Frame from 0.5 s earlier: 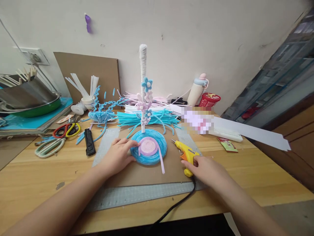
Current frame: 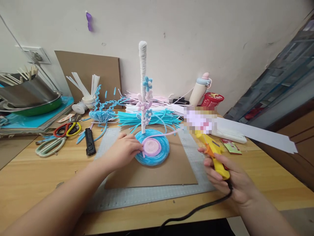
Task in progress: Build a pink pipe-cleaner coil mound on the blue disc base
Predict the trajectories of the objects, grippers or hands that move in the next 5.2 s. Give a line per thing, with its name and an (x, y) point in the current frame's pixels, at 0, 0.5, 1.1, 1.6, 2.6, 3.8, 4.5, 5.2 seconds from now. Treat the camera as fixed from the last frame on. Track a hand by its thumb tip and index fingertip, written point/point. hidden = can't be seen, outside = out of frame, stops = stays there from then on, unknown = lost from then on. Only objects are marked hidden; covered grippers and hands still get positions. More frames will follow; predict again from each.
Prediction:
yellow hot glue gun: (212, 149) (178, 158) (177, 157) (165, 156) (170, 161) (193, 162) (192, 171) (192, 171)
pink pipe cleaner: (157, 136) (158, 132) (159, 129) (160, 129) (158, 131) (158, 132) (156, 132) (153, 134)
right hand: (212, 152)/(202, 151) (173, 167)/(171, 171) (170, 163)/(168, 167) (160, 161)/(157, 158) (165, 167)/(162, 162) (193, 158)/(204, 172) (153, 157)/(148, 157) (163, 134)/(153, 132)

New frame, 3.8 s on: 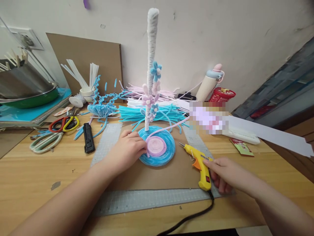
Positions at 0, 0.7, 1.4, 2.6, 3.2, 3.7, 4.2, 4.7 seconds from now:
yellow hot glue gun: (201, 164) (202, 175) stops
pink pipe cleaner: (163, 130) (161, 130) (157, 131) (165, 142) (167, 148) (167, 147) (164, 149) (161, 156)
right hand: (200, 159)/(214, 175) (158, 158)/(152, 158) (169, 132)/(157, 130) (171, 149)/(169, 153) (170, 150)/(166, 147) (172, 149)/(167, 150) (167, 150)/(167, 152) (163, 154)/(162, 158)

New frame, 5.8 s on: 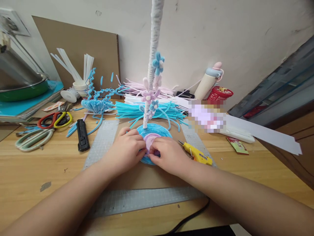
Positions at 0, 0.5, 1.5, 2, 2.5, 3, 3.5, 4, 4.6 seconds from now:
right hand: (150, 154)/(153, 156) (150, 153)/(153, 156) (154, 153)/(150, 155) (154, 154)/(148, 156) (157, 156)/(151, 159) (157, 159)/(152, 160) (158, 163)/(149, 158) (158, 168)/(147, 158) (155, 167)/(147, 157)

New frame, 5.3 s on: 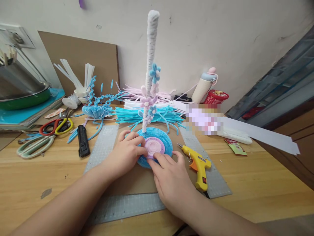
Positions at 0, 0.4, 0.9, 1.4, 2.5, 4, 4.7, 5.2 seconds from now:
yellow hot glue gun: (199, 164) (199, 164) (199, 164) (199, 164) (199, 164) (199, 164) (199, 164) (204, 155)
left hand: (142, 150)/(147, 158) (141, 149)/(146, 158) (142, 150)/(138, 152) (140, 154)/(141, 159) (133, 156)/(146, 156) stops
right hand: (156, 173)/(147, 160) (158, 173)/(147, 159) (154, 172)/(145, 159) (154, 173)/(146, 160) (167, 169)/(152, 166) (156, 159)/(144, 141) (188, 149)/(199, 158) (204, 167)/(204, 168)

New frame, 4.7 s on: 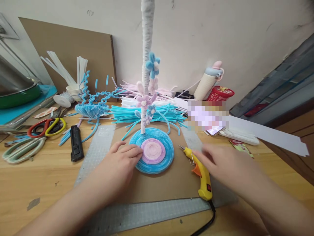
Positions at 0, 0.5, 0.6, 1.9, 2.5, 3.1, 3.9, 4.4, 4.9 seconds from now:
yellow hot glue gun: (202, 172) (210, 163) (215, 163) (190, 169) (197, 164) (205, 159) stops
right hand: (191, 152)/(203, 163) (208, 173)/(209, 173) (212, 173)/(210, 173) (185, 174)/(181, 171) (193, 166)/(191, 172) (174, 174)/(164, 161) (163, 177)/(156, 165) stops

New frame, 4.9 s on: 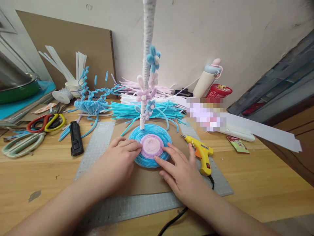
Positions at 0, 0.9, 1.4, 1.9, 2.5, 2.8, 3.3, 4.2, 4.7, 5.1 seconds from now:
yellow hot glue gun: (202, 153) (202, 153) (202, 153) (202, 153) (202, 153) (202, 153) (202, 153) (213, 142) (170, 122) (167, 124)
left hand: (130, 157)/(145, 154) (130, 157)/(144, 153) (130, 157)/(144, 152) (129, 161)/(145, 152) (125, 166)/(148, 161) (129, 165)/(148, 161) (128, 165)/(148, 160) (128, 168)/(147, 159) stops
right hand: (163, 169)/(154, 159) (156, 174)/(151, 157) (151, 172)/(148, 158) (152, 173)/(149, 160) (152, 172)/(149, 158) (153, 172)/(149, 158) (167, 165)/(161, 161) (209, 137)/(199, 145) (165, 121)/(169, 132) (164, 127)/(169, 134)

